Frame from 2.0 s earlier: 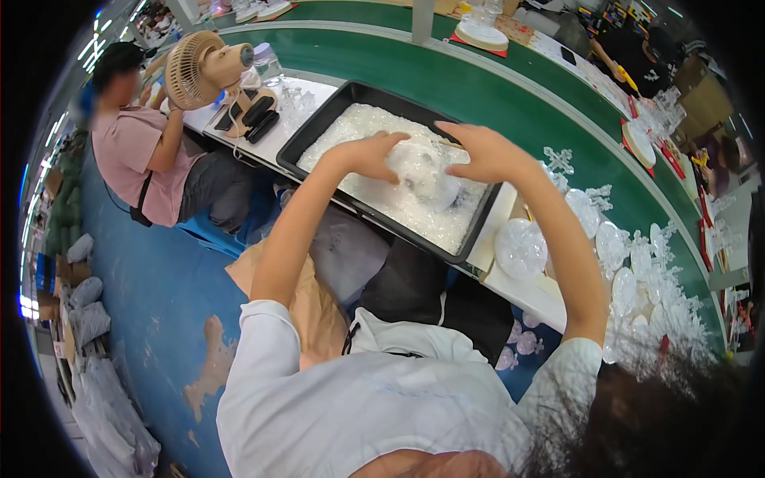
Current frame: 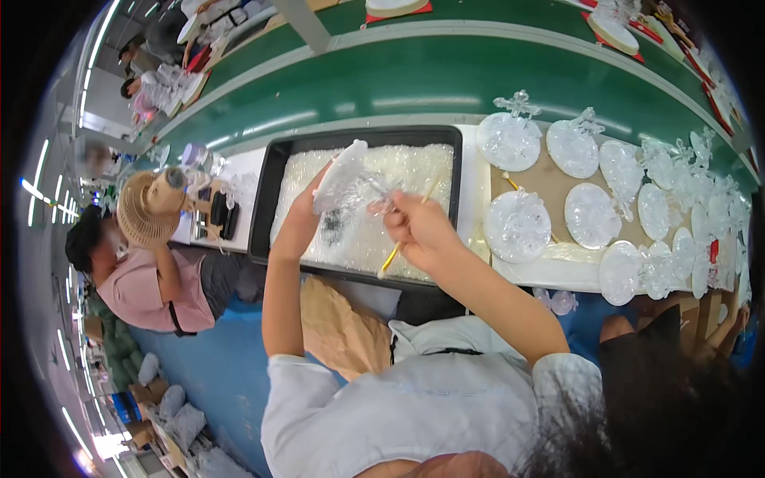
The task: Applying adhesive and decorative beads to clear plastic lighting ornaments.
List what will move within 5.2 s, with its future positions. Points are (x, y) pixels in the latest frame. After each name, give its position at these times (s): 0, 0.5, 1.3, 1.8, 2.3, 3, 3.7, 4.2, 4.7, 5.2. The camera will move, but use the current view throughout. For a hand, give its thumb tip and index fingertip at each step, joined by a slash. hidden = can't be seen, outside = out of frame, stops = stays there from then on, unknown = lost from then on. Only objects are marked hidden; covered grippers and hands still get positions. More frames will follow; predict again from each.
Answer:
clear plastic ornament with round white base: (347, 179) (327, 193) (337, 175) (368, 173) (371, 164) (349, 167) (354, 166) (352, 162) stops
small wooden brush with gold ferrule: (408, 229) (395, 247) (404, 212) (388, 134) (440, 173) (429, 218) (435, 226) (424, 237) (416, 229) (412, 234)
left hand: (302, 179)/(306, 153) (265, 195)/(273, 162) (269, 204)/(286, 165) (322, 187)/(301, 141) (358, 158)/(331, 132) (366, 154)/(318, 136) (361, 170)/(321, 139) (351, 188)/(322, 147) (344, 207)/(325, 177) (351, 212)/(332, 184)
right hand: (395, 194)/(385, 198) (382, 195)/(376, 206) (378, 185)/(371, 200) (363, 146)/(389, 171) (472, 137)/(436, 129) (418, 214)/(429, 209) (422, 225)/(422, 220) (406, 235)/(407, 228) (405, 234)/(407, 223) (398, 247)/(399, 227)

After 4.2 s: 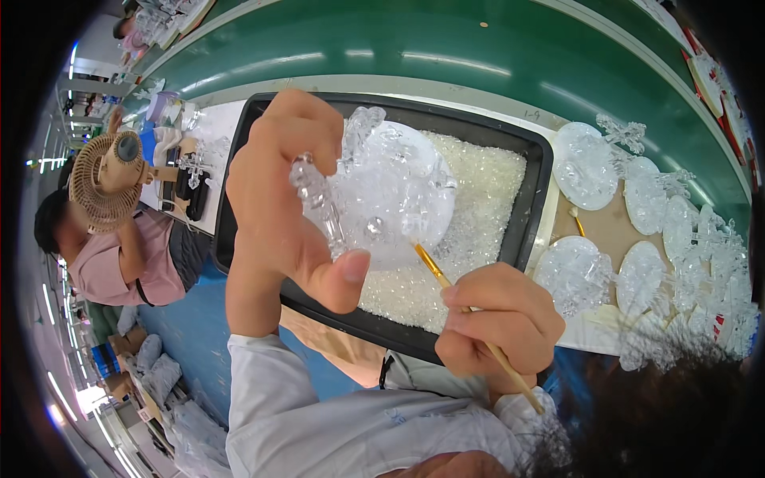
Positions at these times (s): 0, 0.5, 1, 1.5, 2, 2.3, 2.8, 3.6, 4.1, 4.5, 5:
clear plastic ornament with round white base: (382, 195) (383, 183) (387, 185) (378, 187) (381, 195) (389, 201) (394, 213) stops
small wooden brush with gold ferrule: (477, 325) (473, 324) (462, 320) (462, 306) (471, 317) (475, 308) (475, 307) (476, 302) (475, 308) (486, 313) (500, 306)
left hand: (378, 253)/(323, 150) (362, 303)/(326, 226) (373, 298)/(340, 252) (382, 324)/(345, 258) (373, 315)/(354, 265) (359, 335)/(341, 259) (364, 317)/(339, 261) (356, 320)/(343, 267) (350, 309)/(332, 259) (338, 320)/(315, 249) (311, 338)/(301, 259)
right hand: (447, 307)/(456, 309) (451, 319)/(463, 315) (433, 325)/(448, 318) (436, 323)/(450, 317) (453, 317)/(461, 312) (449, 303)/(460, 301) (450, 289)/(458, 291) (456, 301)/(470, 301) (444, 313)/(469, 306) (467, 312)/(482, 313) (484, 298)/(491, 302)

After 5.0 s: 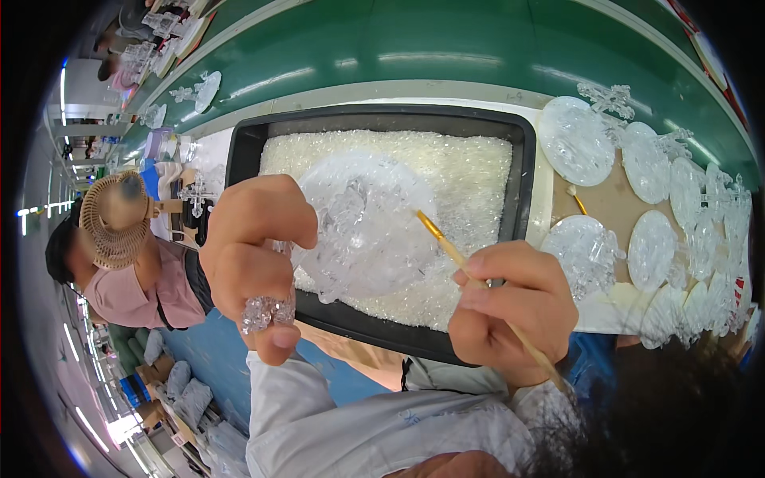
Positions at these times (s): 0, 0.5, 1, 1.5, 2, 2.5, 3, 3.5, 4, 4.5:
clear plastic ornament with round white base: (362, 223) (365, 223) (357, 222) (360, 266) (361, 270) (356, 274) (352, 274) (351, 272) (353, 271) (328, 258)
small wooden brush with gold ferrule: (491, 300) (505, 306) (491, 304) (510, 284) (508, 286) (520, 294) (520, 301) (522, 312) (520, 311) (496, 313)
left hand: (299, 346)/(285, 274) (298, 340)/(286, 272) (296, 332)/(285, 269) (246, 372)/(276, 309) (266, 383)/(274, 320) (260, 371)/(262, 314) (221, 340)/(237, 297) (232, 331)/(234, 294) (238, 334)/(240, 292) (286, 327)/(286, 277)
right hand: (476, 292)/(479, 296) (458, 301)/(485, 295) (479, 299)/(485, 303) (488, 299)/(512, 285) (491, 290)/(509, 287) (504, 315)/(536, 303) (496, 313)/(516, 304) (495, 317)/(519, 309) (487, 321)/(509, 307) (479, 339)/(515, 327)

